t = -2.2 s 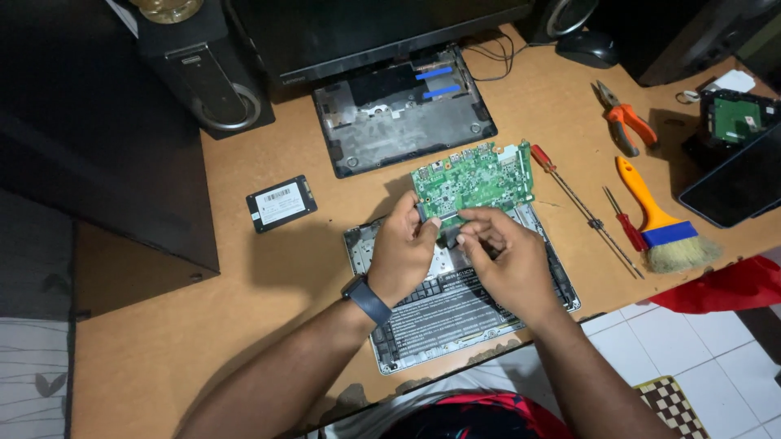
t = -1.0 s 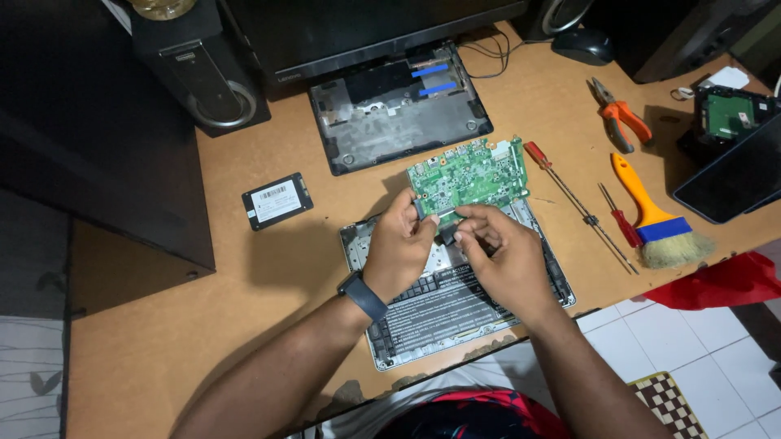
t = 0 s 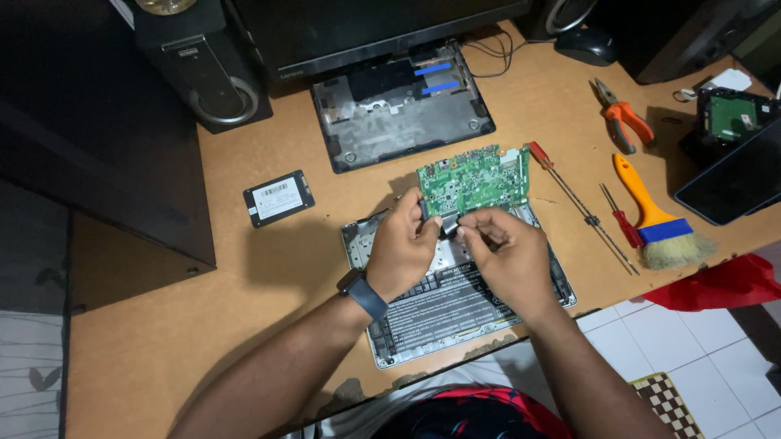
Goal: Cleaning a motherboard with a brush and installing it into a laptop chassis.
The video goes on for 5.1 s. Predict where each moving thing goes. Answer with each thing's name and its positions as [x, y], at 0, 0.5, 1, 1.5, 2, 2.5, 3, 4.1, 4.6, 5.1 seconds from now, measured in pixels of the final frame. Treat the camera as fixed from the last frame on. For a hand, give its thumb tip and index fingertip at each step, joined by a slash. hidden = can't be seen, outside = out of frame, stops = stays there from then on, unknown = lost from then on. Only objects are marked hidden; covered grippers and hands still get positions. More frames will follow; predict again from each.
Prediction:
left hand: [435, 217]/[414, 187] [432, 217]/[414, 188] [434, 225]/[418, 192] [433, 220]/[414, 189] [439, 219]/[416, 188] [441, 222]/[417, 189] [442, 223]/[414, 192] [433, 224]/[427, 198] [431, 230]/[430, 201] [431, 226]/[420, 196]

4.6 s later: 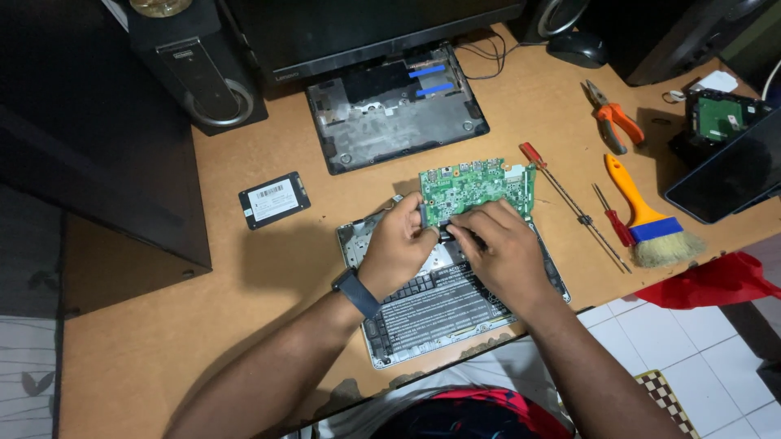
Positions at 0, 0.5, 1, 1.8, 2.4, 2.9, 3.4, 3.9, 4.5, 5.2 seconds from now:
green laptop motherboard: [476, 191] [478, 193] [475, 194] [479, 194] [474, 193] [483, 197] [473, 207] [470, 215] [471, 209] [474, 210]
left hand: [427, 231]/[425, 201] [427, 226]/[415, 197] [430, 226]/[412, 195] [442, 226]/[415, 194] [434, 222]/[411, 189] [435, 220]/[427, 194] [423, 206]/[421, 214] [417, 210]/[419, 191] [413, 209]/[417, 202] [415, 202]/[419, 191]
right hand: [452, 224]/[451, 222] [449, 225]/[448, 223] [450, 225]/[449, 222] [458, 223]/[460, 228] [528, 199]/[545, 164] [530, 201]/[537, 185] [528, 193]/[530, 170] [530, 201]/[527, 180] [529, 193]/[524, 171] [535, 199]/[530, 181]

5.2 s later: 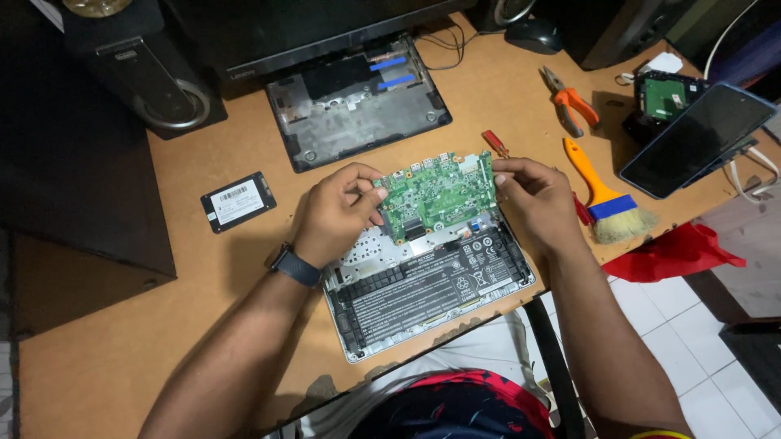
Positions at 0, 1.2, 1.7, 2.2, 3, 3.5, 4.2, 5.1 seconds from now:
left hand: [378, 192]/[382, 180] [380, 185]/[382, 178] [380, 183]/[384, 177] [376, 191]/[384, 180] [378, 192]/[384, 184] [385, 194]/[391, 182] [392, 203]/[399, 188] [393, 203]/[398, 180]
right hand: [497, 182]/[492, 165] [495, 187]/[494, 173] [495, 186]/[492, 174] [491, 183]/[493, 169] [488, 186]/[488, 170] [485, 190]/[491, 161] [498, 190]/[500, 177] [485, 225]/[487, 216]

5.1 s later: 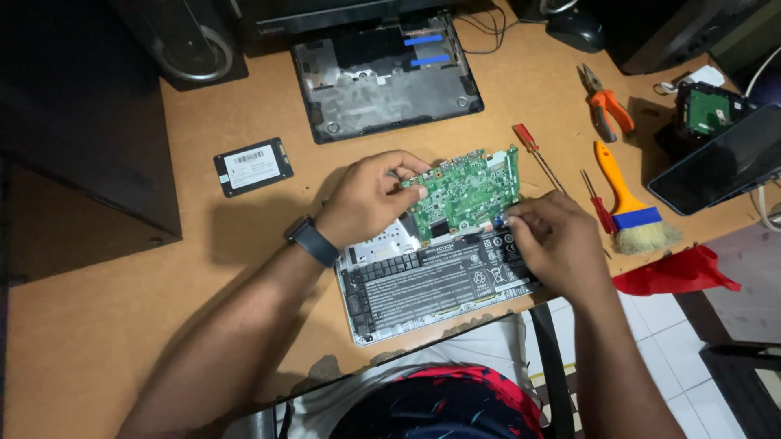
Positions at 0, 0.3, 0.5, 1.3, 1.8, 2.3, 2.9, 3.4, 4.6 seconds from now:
right hand: [510, 223]/[513, 214] [497, 229]/[503, 217] [498, 233]/[506, 221] [496, 235]/[501, 221] [484, 231]/[497, 220] [493, 230]/[498, 224] [491, 228]/[494, 222] [496, 229]/[495, 222] [504, 222]/[504, 209]

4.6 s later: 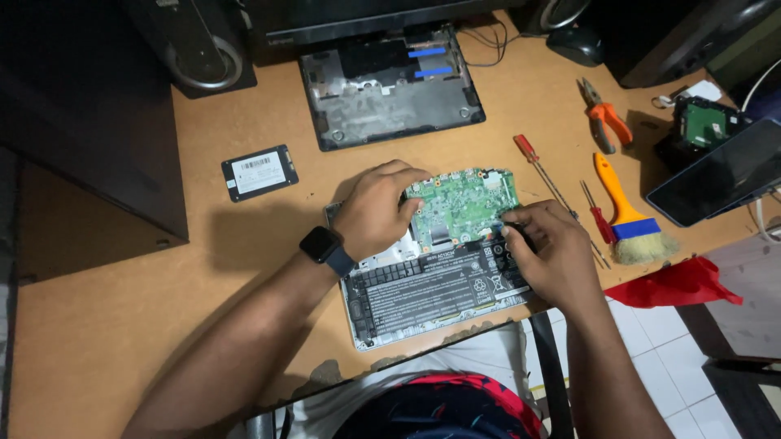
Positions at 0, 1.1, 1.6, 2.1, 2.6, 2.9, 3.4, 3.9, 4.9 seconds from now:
green laptop motherboard: [461, 207] [462, 211] [463, 213] [463, 211] [461, 213] [463, 212] [465, 209] [473, 206] [468, 192]
left hand: [419, 197]/[429, 176] [418, 197]/[428, 177] [419, 198]/[427, 178] [417, 196]/[426, 176] [415, 197]/[424, 176] [414, 195]/[424, 176] [423, 212]/[426, 191] [435, 214]/[434, 184] [473, 255]/[476, 231]
right hand: [505, 230]/[505, 218] [497, 148]/[479, 143] [485, 172]/[474, 154] [488, 162]/[479, 150] [479, 165]/[472, 156] [484, 153]/[473, 148] [514, 175]/[512, 163] [538, 218]/[536, 208] [518, 237]/[512, 224]

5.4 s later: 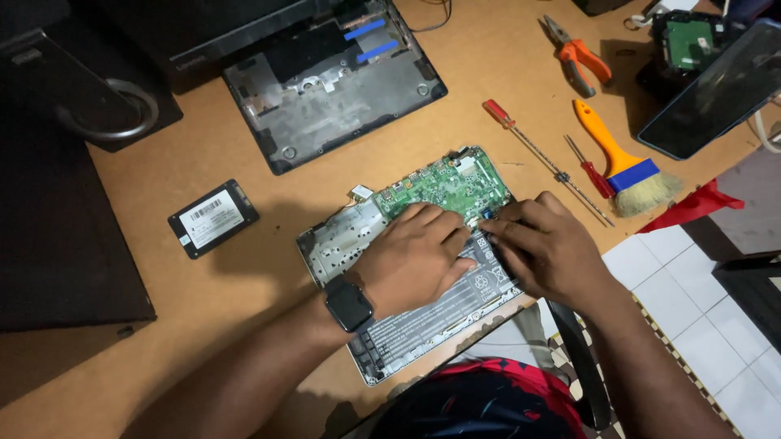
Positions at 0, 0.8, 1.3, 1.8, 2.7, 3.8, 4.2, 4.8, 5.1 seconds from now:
left hand: [472, 262]/[465, 230] [472, 252]/[475, 227] [458, 249]/[459, 242] [462, 248]/[460, 245] [457, 250]/[450, 250] [453, 251]/[453, 249] [455, 259]/[444, 262] [461, 251]/[462, 244] [464, 250]/[466, 236]
right hand: [489, 239]/[480, 226] [492, 238]/[490, 236] [477, 221]/[483, 217] [476, 224]/[480, 218] [478, 219]/[491, 221] [466, 220]/[476, 218] [464, 222]/[457, 218] [506, 207]/[507, 198] [493, 224]/[489, 212]

